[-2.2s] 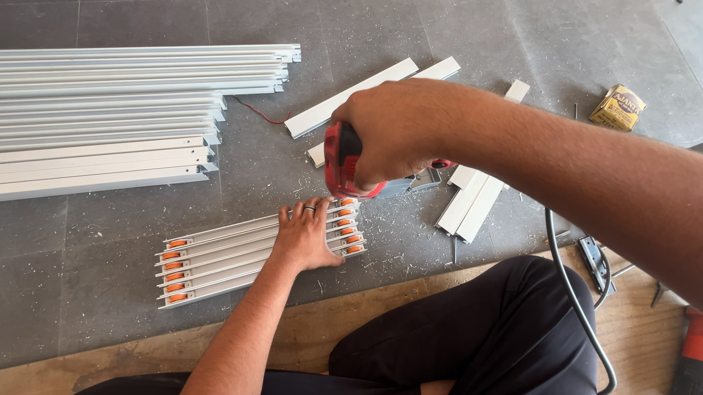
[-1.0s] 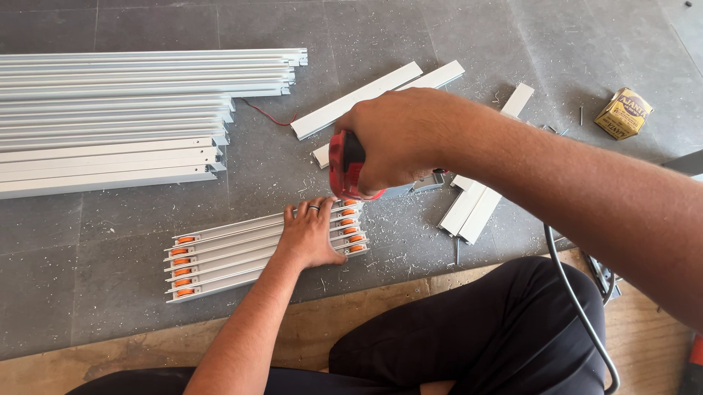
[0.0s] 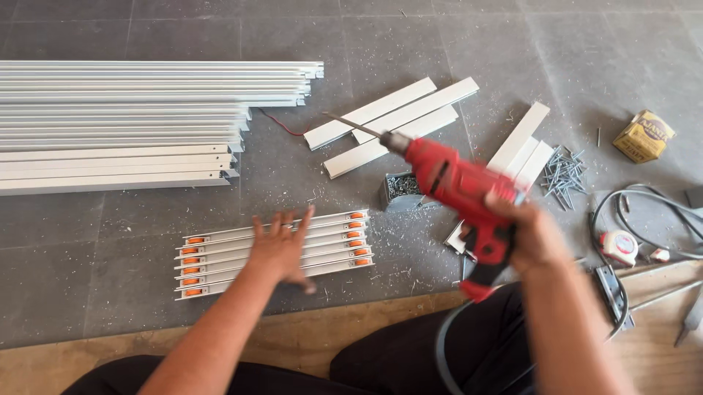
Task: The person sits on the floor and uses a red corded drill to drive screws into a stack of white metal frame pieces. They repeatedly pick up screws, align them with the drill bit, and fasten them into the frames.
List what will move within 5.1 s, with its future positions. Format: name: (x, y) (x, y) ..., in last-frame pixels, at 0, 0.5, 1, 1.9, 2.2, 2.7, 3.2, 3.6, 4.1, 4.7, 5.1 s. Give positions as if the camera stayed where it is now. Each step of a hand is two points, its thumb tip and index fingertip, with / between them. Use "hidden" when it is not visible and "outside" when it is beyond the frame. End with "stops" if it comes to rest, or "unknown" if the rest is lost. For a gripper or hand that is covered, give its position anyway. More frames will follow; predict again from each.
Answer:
red corded drill: (467, 192) (464, 196) (458, 197) (446, 194) (444, 199) (443, 200) (444, 197) (448, 190) (451, 187) (455, 185) (449, 189)
stack of white frame pieces with orange rollers: (275, 255) (266, 242) (245, 224) (245, 267) (254, 267) (268, 267) (278, 270) (284, 259) stops
left hand: (309, 293)/(309, 207) (291, 263)/(263, 193) (253, 190)/(166, 209) (227, 220)/(141, 263) (260, 318)/(282, 232) (328, 277)/(295, 209) (354, 274)/(316, 213) (372, 243)/(360, 205) (373, 231)/(350, 206) (389, 183)/(390, 184) (371, 163)/(369, 163)
right hand: (486, 196)/(476, 175) (489, 205)/(465, 196) (483, 201)/(460, 191) (469, 200)/(444, 192) (466, 201)/(443, 195) (468, 206)/(448, 197) (467, 202)/(446, 192) (472, 195)/(450, 189) stops

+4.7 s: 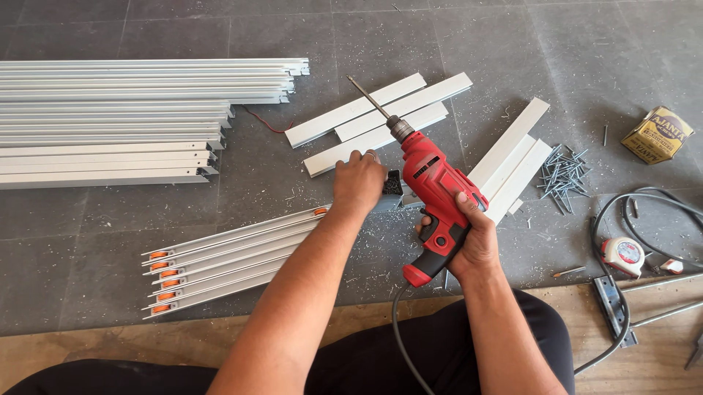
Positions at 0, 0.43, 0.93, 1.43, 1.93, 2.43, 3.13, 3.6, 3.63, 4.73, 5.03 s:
red corded drill: (439, 184) (432, 189) (395, 215) (406, 225) (478, 217) (401, 229) (382, 232) (375, 230) (372, 230) (298, 231) (302, 234)
small screw: hidden (350, 161) (251, 154) (245, 182) (333, 244) hidden hidden hidden hidden hidden hidden
left hand: (378, 180)/(379, 181) (358, 160)/(356, 159) (234, 146)/(246, 148) (243, 174)/(257, 177) (335, 283)/(324, 211) (329, 276)/(327, 213) (332, 277)/(330, 213) (334, 276)/(330, 212) (334, 276)/(330, 212) (334, 269)/(318, 216) (335, 269)/(319, 214)
right hand: (462, 193)/(442, 187) (455, 195)/(437, 188) (415, 223)/(402, 209) (425, 244)/(418, 204) (498, 247)/(488, 180) (413, 265)/(399, 196) (397, 271)/(379, 203) (380, 270)/(373, 204) (375, 271)/(369, 205) (331, 266)/(321, 223) (329, 270)/(325, 229)

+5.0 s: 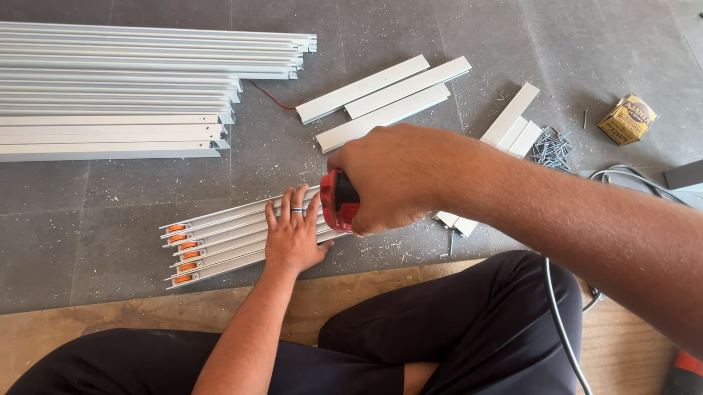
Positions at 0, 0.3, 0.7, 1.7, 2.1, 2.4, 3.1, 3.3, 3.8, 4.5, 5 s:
red corded drill: (338, 201) (338, 205) (342, 206) (345, 209) (347, 211) (346, 210) (336, 224) (347, 208) (356, 213) (343, 214) (340, 223)
right hand: (370, 233)/(357, 197) (373, 235)/(358, 200) (376, 232)/(362, 201) (373, 239)/(356, 206) (372, 240)/(356, 201) (369, 238)/(356, 207) (368, 245)/(345, 216) (369, 240)/(354, 204) (371, 244)/(356, 197) (360, 251)/(338, 202) (363, 256)/(333, 213)

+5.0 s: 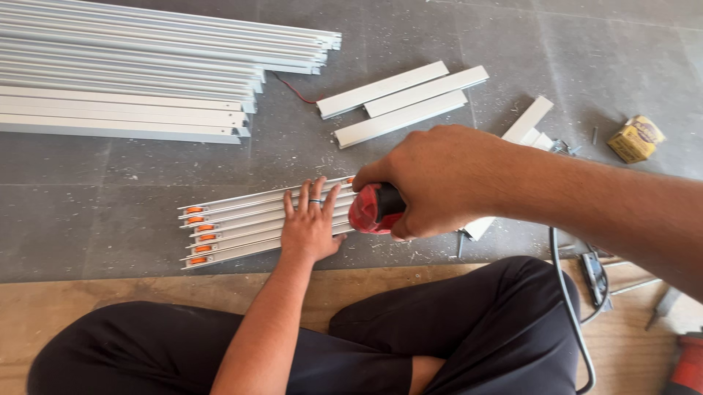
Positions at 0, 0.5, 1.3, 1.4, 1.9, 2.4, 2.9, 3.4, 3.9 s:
red corded drill: (376, 207) (406, 171) (500, 161) (496, 159) (489, 159) (445, 178) (443, 186) (506, 180) (482, 178)
small screw: hidden hidden hidden hidden (396, 138) (304, 102) (283, 120) (355, 187) hidden
left hand: (343, 240)/(334, 182) (342, 238)/(336, 181) (395, 170)/(400, 161) (396, 158)/(406, 156) (402, 141)/(397, 139) (301, 113)/(302, 106) (280, 123)/(284, 116) (348, 213)/(336, 162) (354, 241)/(357, 189)
right hand: (399, 239)/(368, 198) (422, 210)/(387, 152) (525, 187)/(497, 171) (519, 186)/(492, 170) (514, 181)/(483, 171) (468, 198)/(448, 179) (464, 211)/(448, 172) (516, 214)/(502, 154) (496, 213)/(472, 147)

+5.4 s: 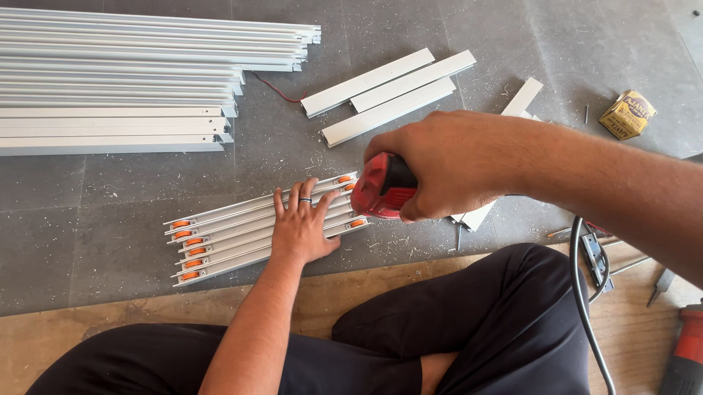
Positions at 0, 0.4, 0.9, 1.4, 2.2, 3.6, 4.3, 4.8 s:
red corded drill: (383, 187) (381, 184) (375, 192) (378, 195) (378, 191) (533, 96) (470, 145) (473, 141)
left hand: (334, 248)/(334, 192) (334, 246)/(333, 192) (333, 246)/(332, 191) (332, 248)/(332, 193) (333, 246)/(332, 191) (340, 245)/(332, 186) (382, 156)/(383, 154) (383, 162)/(391, 152)
right hand: (406, 226)/(375, 171) (407, 225)/(372, 172) (409, 225)/(366, 181) (406, 228)/(367, 180) (408, 227)/(370, 181) (579, 118)/(543, 72) (496, 160)/(466, 155) (498, 157)/(470, 152)

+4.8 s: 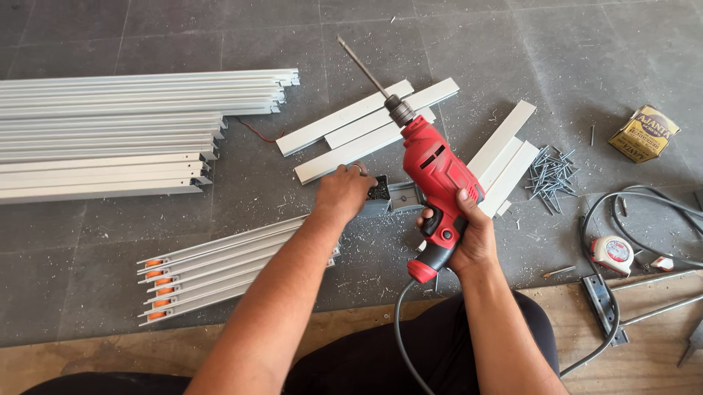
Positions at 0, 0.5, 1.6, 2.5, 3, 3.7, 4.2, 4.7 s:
red corded drill: (440, 173) (434, 177) (386, 220) (444, 206) (365, 204) (333, 215) (328, 215) (303, 223)
small screw: hidden (360, 182) (242, 197) (294, 237) (285, 239) hidden hidden hidden
left hand: (362, 195)/(372, 184) (363, 188)/(361, 183) (234, 199)/(241, 196) (322, 270)/(306, 204) (326, 278)/(328, 234) (325, 277)/(330, 237) (326, 276)/(330, 235) (326, 277)/(322, 221)
right hand: (465, 191)/(443, 184) (457, 193)/(435, 187) (402, 239)/(396, 209) (463, 246)/(455, 172) (386, 242)/(366, 179) (352, 251)/(332, 194) (347, 248)/(322, 195) (312, 270)/(301, 215)

